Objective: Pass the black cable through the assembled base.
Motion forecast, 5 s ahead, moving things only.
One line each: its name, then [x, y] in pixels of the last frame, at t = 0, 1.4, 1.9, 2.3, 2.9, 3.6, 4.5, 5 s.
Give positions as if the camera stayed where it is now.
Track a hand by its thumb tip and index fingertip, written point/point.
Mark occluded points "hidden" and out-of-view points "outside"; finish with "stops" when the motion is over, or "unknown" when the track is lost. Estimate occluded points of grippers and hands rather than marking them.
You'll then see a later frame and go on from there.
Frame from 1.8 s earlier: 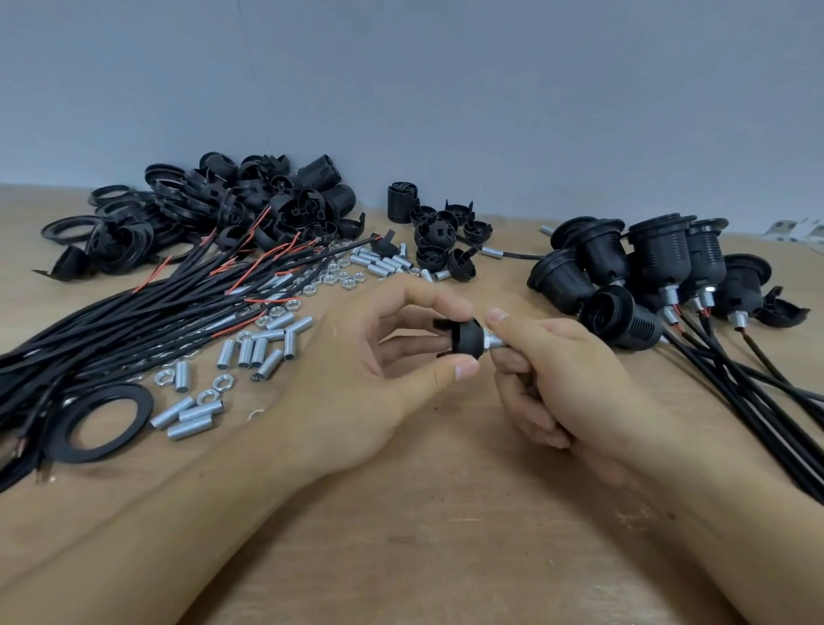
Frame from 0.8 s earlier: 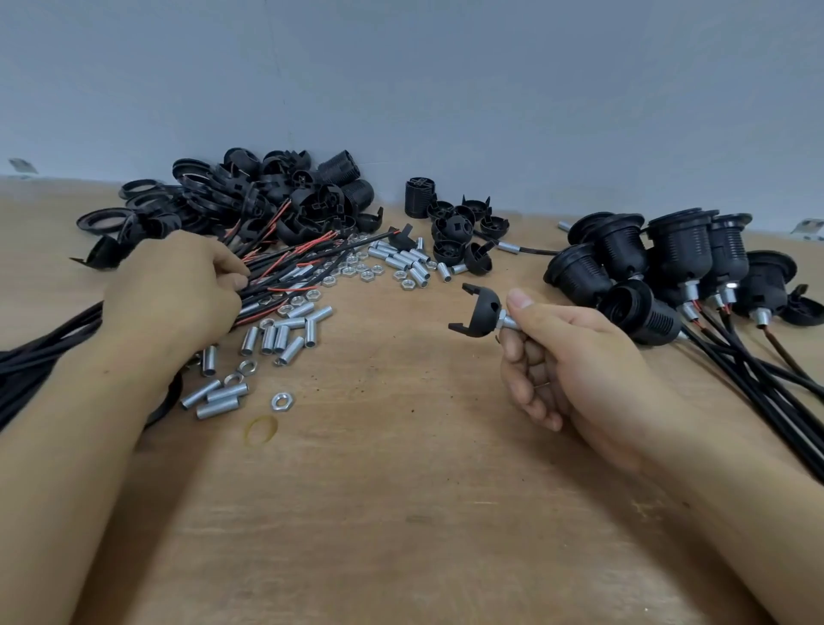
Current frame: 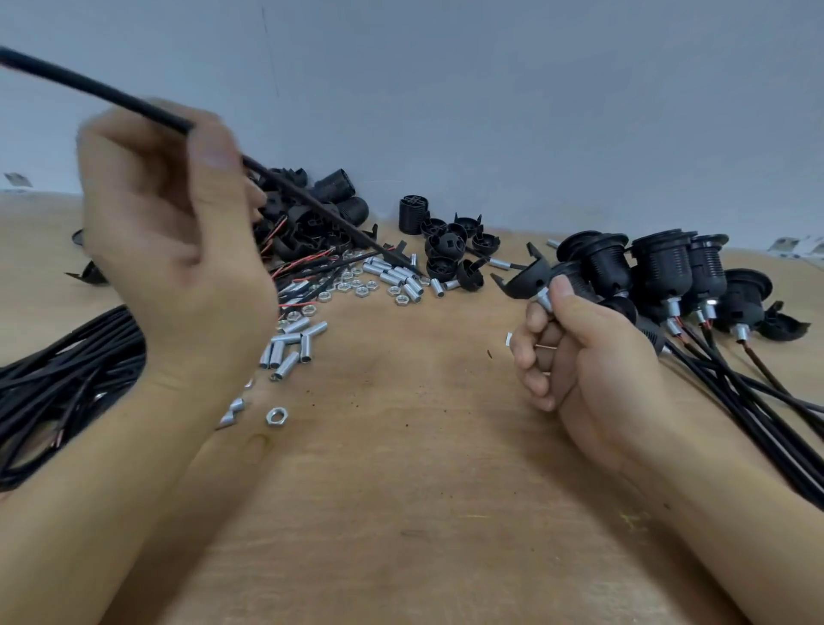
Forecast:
black plastic base cap with metal stem: [529, 278] [474, 313] [477, 309] [465, 327] [452, 332] [439, 345] [528, 327] [565, 320]
black cable with red and black wires: [193, 131] [265, 260] [238, 232] [240, 212] [311, 238] [462, 381] [503, 337] [511, 337]
left hand: [203, 122]/[232, 148] [370, 252]/[391, 267] [386, 266]/[395, 278] [402, 274]/[410, 289] [445, 301]/[446, 312] [417, 281]/[429, 310] [429, 348]/[464, 336] [437, 353]/[453, 357]
right hand: [551, 275]/[535, 327] [487, 335]/[475, 330] [487, 334]/[478, 331] [479, 345]/[472, 340] [465, 352]/[455, 346] [455, 371]/[441, 397] [473, 340]/[482, 311] [546, 297]/[603, 288]

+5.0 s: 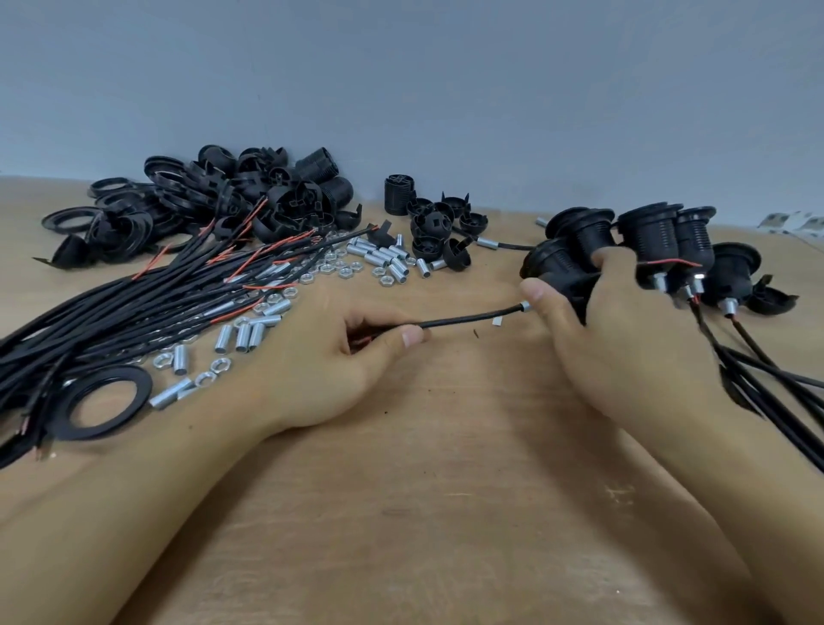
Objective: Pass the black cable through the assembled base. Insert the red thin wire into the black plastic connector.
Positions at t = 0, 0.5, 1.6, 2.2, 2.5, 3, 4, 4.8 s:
black plastic base cap with metal stem: [551, 295] [642, 223] [525, 371] [509, 368] [502, 366] [505, 368] hidden [503, 390]
black cable with red and black wires: [496, 313] [620, 292] [463, 284] [697, 423] [715, 426] [722, 433] [614, 408] [718, 441]
black threaded socket shell: [315, 166] [315, 166] [315, 166] [345, 152] [359, 146] [347, 187] [390, 164] [371, 281]
left hand: [419, 330]/[436, 335] [427, 345]/[415, 374] [371, 299]/[371, 310] [337, 194]/[324, 179] [369, 141]/[340, 156] [356, 215]/[351, 173] [404, 147]/[391, 145] [372, 235]/[392, 274]
right hand: [531, 272]/[589, 263] [632, 204]/[644, 165] [475, 279]/[456, 275] [441, 300]/[445, 311] [470, 277]/[465, 281] [476, 265]/[469, 283] [359, 368]/[363, 382] [445, 303]/[439, 315]

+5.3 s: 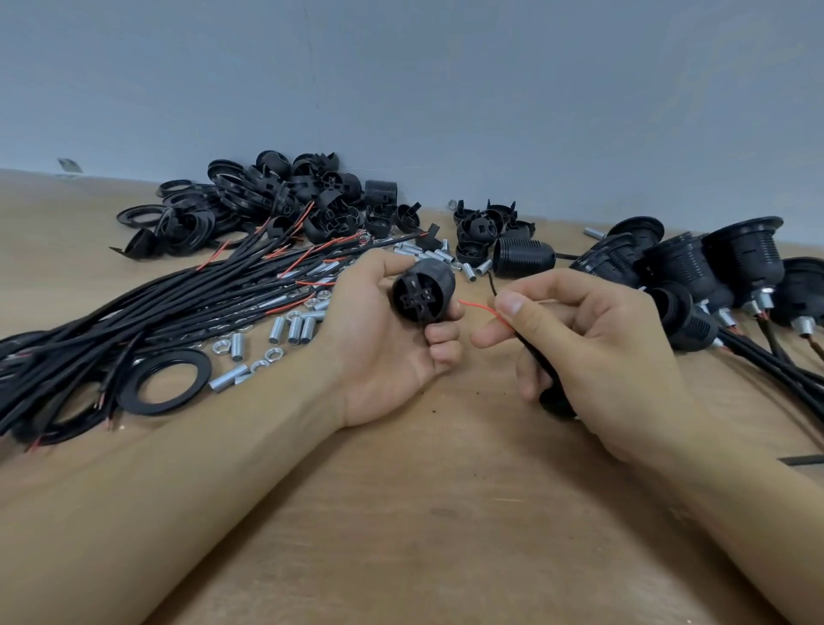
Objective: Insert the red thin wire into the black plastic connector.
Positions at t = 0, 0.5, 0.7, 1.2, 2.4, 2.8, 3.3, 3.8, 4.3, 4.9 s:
black plastic base cap with metal stem: [558, 399] [551, 391] hidden hidden hidden hidden hidden hidden hidden [575, 399]
black cable with red and black wires: [541, 358] [779, 462] [552, 335] [556, 339] [775, 467] [779, 470] [554, 347] [542, 352] [545, 354] [642, 443]
black threaded socket shell: [422, 291] [442, 300] [446, 303] [458, 314] [456, 311] [453, 312] [459, 318] [463, 320] [463, 330] [454, 312]
left hand: [426, 262]/[442, 294] [453, 266]/[451, 291] [460, 266]/[456, 293] [462, 268]/[456, 301] [465, 263]/[460, 301] [463, 263]/[468, 296] [471, 270]/[467, 292] [470, 264]/[460, 305] [469, 263]/[462, 316] [461, 253]/[447, 304]
right hand: [504, 295]/[498, 309] [495, 298]/[501, 308] [491, 306]/[496, 319] [492, 306]/[496, 319] [483, 305]/[483, 316] [498, 303]/[492, 296] [496, 323]/[496, 329] [489, 322]/[494, 331] [483, 321]/[487, 331] [536, 302]/[527, 304]

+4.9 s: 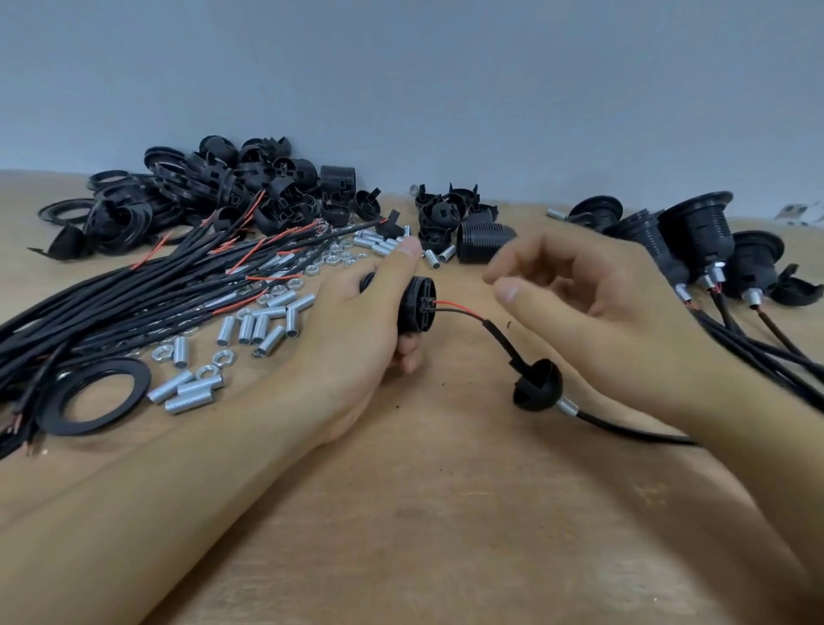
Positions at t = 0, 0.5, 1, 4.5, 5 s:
black plastic base cap with metal stem: [538, 385] [502, 349] [471, 332] hidden hidden
black cable with red and black wires: [605, 425] [595, 433] [576, 439] hidden hidden
left hand: [417, 240]/[404, 294] [420, 231]/[416, 287] [441, 233]/[438, 273] unknown
right hand: [494, 288]/[485, 291] [508, 364]/[475, 322] [473, 330]/[457, 281] unknown

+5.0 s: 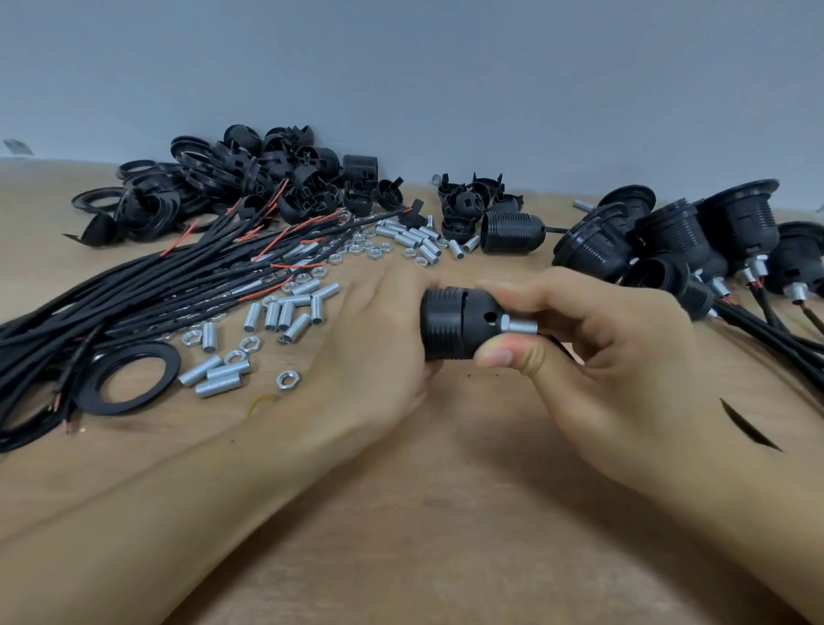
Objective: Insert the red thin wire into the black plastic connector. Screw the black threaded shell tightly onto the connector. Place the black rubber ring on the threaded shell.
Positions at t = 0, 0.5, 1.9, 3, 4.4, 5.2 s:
black plastic base cap with metal stem: hidden [479, 298] [473, 331] [520, 277] [537, 305] [531, 301]
black cable with red and black wires: hidden [557, 327] [534, 363] [579, 329] [695, 487] [691, 475]
black threaded socket shell: hidden [440, 297] [429, 326] [471, 266] [498, 291] [493, 290]
black ring: [127, 378] [127, 378] hidden [431, 252] [461, 278] [457, 279]

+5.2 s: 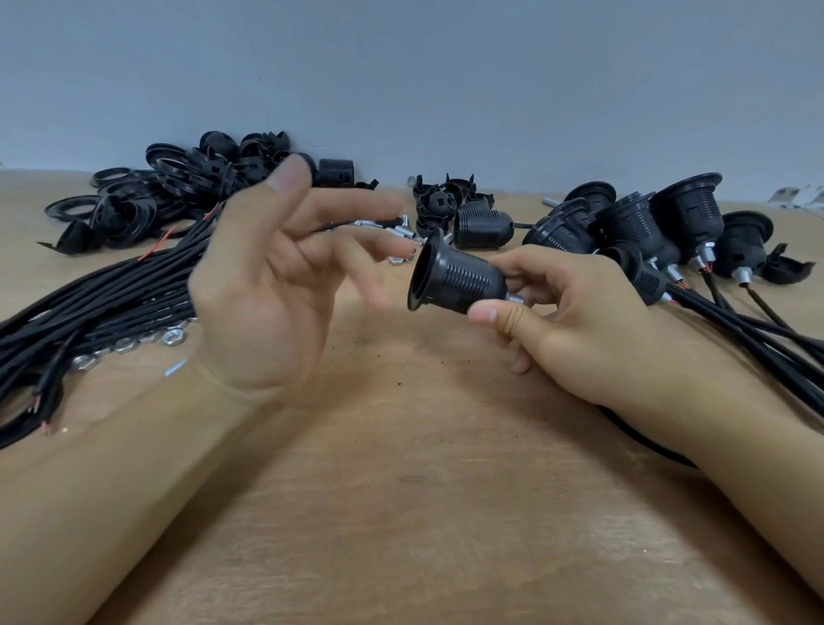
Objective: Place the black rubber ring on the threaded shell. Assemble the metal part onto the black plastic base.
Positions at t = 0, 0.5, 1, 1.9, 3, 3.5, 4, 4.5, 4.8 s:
black plastic base cap with metal stem: [492, 287] [492, 291] [660, 173] [644, 182] stops
black cable with red and black wires: [631, 433] [540, 316] [681, 336] [682, 325] stops
black threaded socket shell: [457, 278] [457, 292] [651, 159] [632, 172] stops
black ring: [425, 271] [427, 294] [646, 151] [626, 162] stops
threaded metal tube: hidden hidden hidden hidden [471, 324] [463, 310] [455, 279] stops
small metal nut: hidden hidden hidden hidden [432, 328] [426, 328] [437, 281] [439, 288] [441, 281]
left hand: [307, 177]/[388, 210] [364, 208]/[424, 191] [406, 242]/[414, 240] [344, 274]/[330, 257] [446, 337]/[443, 320] [432, 336]/[434, 328] [431, 291]/[435, 272] [432, 298]/[439, 274] [433, 287]/[444, 271]
right hand: [469, 308]/[467, 277] [466, 309]/[461, 273] [652, 213]/[689, 216] [414, 269]/[417, 268] [476, 326]/[467, 324] [467, 315]/[465, 307] [465, 287]/[456, 267] [463, 289]/[457, 287] [462, 290]/[449, 278]

